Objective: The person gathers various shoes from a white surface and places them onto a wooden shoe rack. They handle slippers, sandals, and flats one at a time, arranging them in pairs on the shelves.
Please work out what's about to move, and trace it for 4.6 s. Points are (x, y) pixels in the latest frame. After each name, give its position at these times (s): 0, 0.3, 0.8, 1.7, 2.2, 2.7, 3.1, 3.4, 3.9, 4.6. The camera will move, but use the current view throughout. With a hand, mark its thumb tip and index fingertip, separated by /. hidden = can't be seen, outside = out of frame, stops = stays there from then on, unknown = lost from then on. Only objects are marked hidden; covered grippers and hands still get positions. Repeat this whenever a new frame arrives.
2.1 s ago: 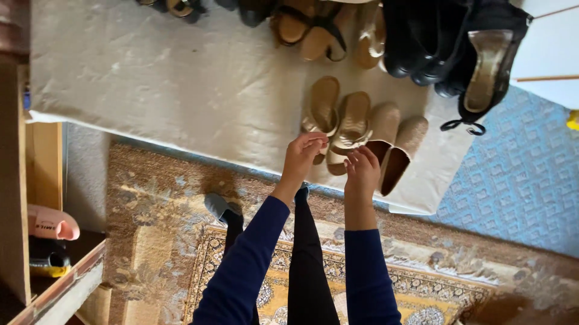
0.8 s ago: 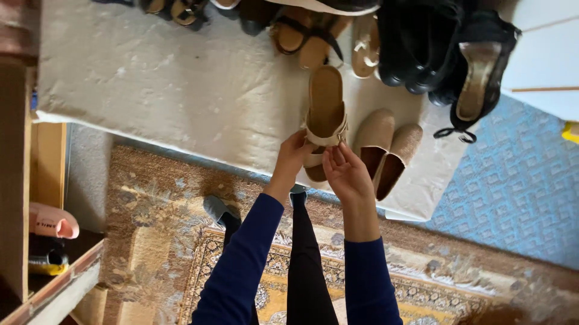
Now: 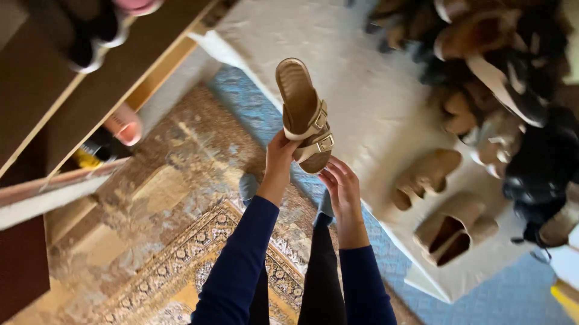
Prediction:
beige two-buckle sandal: (304, 116) (215, 123) (96, 128) (58, 103) (48, 95) stops
beige two-buckle sandal: (425, 179) (425, 179) (425, 179) (425, 179) (425, 179) (425, 179) (425, 179) (425, 179) (425, 184) (450, 171)
left hand: (302, 137)/(296, 127) (226, 143)/(219, 136) (110, 161)/(122, 152) (75, 142)/(79, 128) (83, 139)/(86, 126) (167, 130)/(176, 122) (289, 143)/(299, 139) (362, 166)/(368, 164) (410, 181)/(413, 178) (400, 192)/(388, 166)
right hand: (328, 165)/(327, 156) (251, 165)/(258, 154) (162, 154)/(169, 145) (98, 109)/(108, 106) (107, 113)/(110, 110) (209, 130)/(210, 124) (322, 155)/(324, 151) (394, 185)/(395, 180) (422, 200)/(437, 190) (440, 183)/(443, 178)

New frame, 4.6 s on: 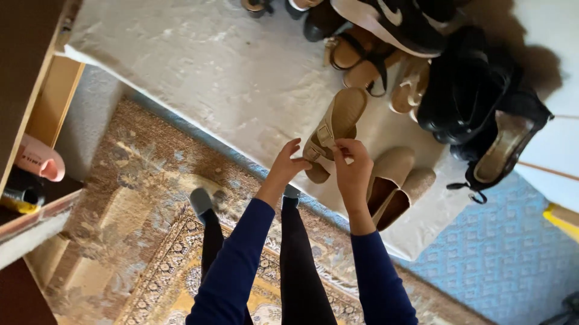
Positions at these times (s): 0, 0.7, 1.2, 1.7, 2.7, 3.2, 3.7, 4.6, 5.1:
beige two-buckle sandal: (333, 134) (189, 129) (59, 183) outside outside outside stops
left hand: (313, 165)/(300, 139) (208, 168)/(200, 157) (103, 206)/(95, 199) outside outside outside (13, 217)/(19, 201) (275, 214)/(282, 205) (325, 220)/(330, 213)
right hand: (336, 147)/(337, 141) (218, 162)/(229, 140) (109, 216)/(114, 206) (10, 230)/(29, 216) outside outside (79, 193)/(82, 184) (310, 222)/(310, 213) (349, 220)/(360, 220)

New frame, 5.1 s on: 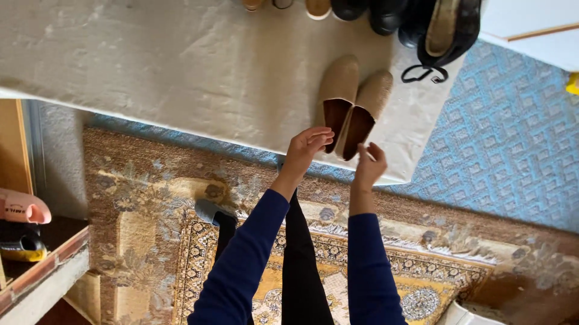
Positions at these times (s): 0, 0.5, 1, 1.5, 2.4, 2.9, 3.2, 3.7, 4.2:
beige slip-on espadrille: (364, 114) (366, 116) (334, 124) (236, 117) (12, 230) outside outside outside outside
left hand: (326, 137)/(331, 130) (329, 135)/(333, 129) (331, 144)/(317, 122) (260, 146)/(250, 122) (101, 218)/(86, 210) (18, 288)/(7, 285) outside outside outside
right hand: (358, 145)/(370, 144) (362, 151)/(367, 146) (342, 161)/(347, 155) (284, 149)/(290, 139) (126, 211)/(123, 202) (60, 264)/(58, 256) (31, 261)/(31, 254) outside outside

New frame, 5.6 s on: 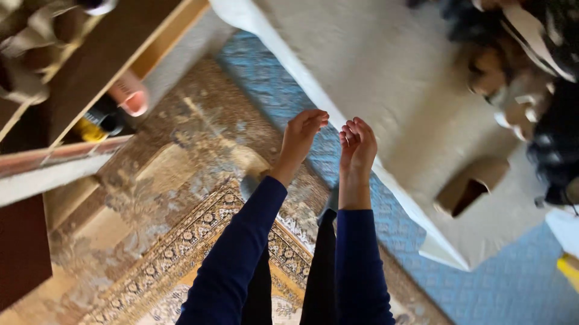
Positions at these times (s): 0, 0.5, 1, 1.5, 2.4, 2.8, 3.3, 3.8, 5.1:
beige slip-on espadrille: (471, 186) (471, 186) (471, 186) (471, 168) (334, 111) (207, 126) (76, 185) (3, 163) (8, 128)
left hand: (322, 117)/(327, 114) (418, 158)/(423, 156) (448, 175)/(451, 174) (446, 177)/(431, 160) (325, 153)/(311, 120) (238, 162)/(209, 140) (139, 196)/(107, 190) (44, 195)/(62, 178) (109, 155)/(117, 141)
right hand: (358, 125)/(356, 120) (441, 182)/(439, 177) (441, 188)/(449, 193) (452, 192)/(458, 186) (354, 138)/(355, 129) (258, 162)/(255, 154) (153, 197)/(152, 187) (68, 160)/(78, 152) (165, 141)/(163, 134)

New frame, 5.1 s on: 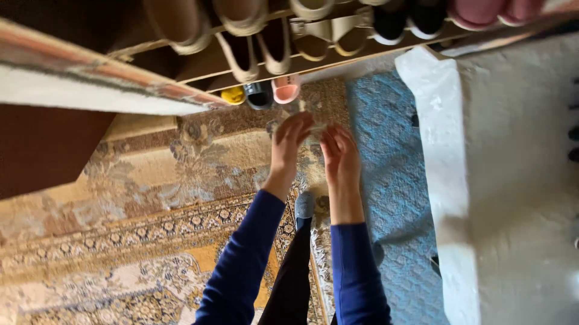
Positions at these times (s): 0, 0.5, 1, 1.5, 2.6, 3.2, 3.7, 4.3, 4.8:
black pointed flat shoe: hidden outside outside outside outside (572, 62) (479, 71) (315, 116) (169, 159)
left hand: (298, 118)/(306, 110) (391, 142)/(395, 140) (481, 132)/(482, 132) outside outside (554, 99)/(554, 56) (463, 114)/(443, 83) (326, 157)/(288, 146) (202, 201)/(162, 199)
right hand: (339, 135)/(337, 127) (418, 162)/(418, 156) (504, 167)/(505, 162) outside outside (556, 84)/(572, 71) (457, 105)/(475, 86) (330, 142)/(328, 125) (242, 186)/(234, 169)

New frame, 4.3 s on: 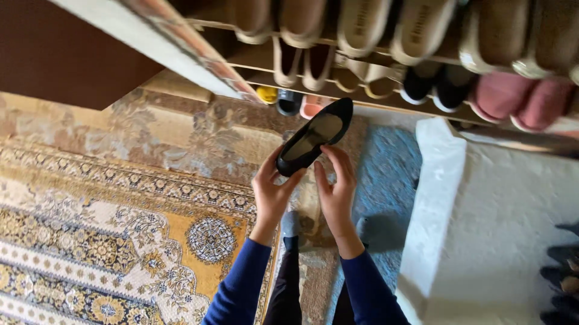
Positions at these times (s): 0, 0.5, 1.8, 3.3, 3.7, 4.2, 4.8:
black pointed flat shoe: (316, 135) (182, 109) (169, 22) outside outside outside hidden
left hand: (307, 173)/(282, 148) (190, 155)/(159, 137) (194, 34)/(159, 24) (198, 55)/(192, 37) (228, 72)/(228, 60) (355, 139)/(361, 128) (506, 237)/(508, 229)
right hand: (316, 162)/(321, 148) (229, 161)/(229, 144) (193, 82)/(207, 60) (230, 72)/(234, 52) (285, 111)/(291, 97) (384, 178)/(392, 164) (503, 263)/(506, 257)

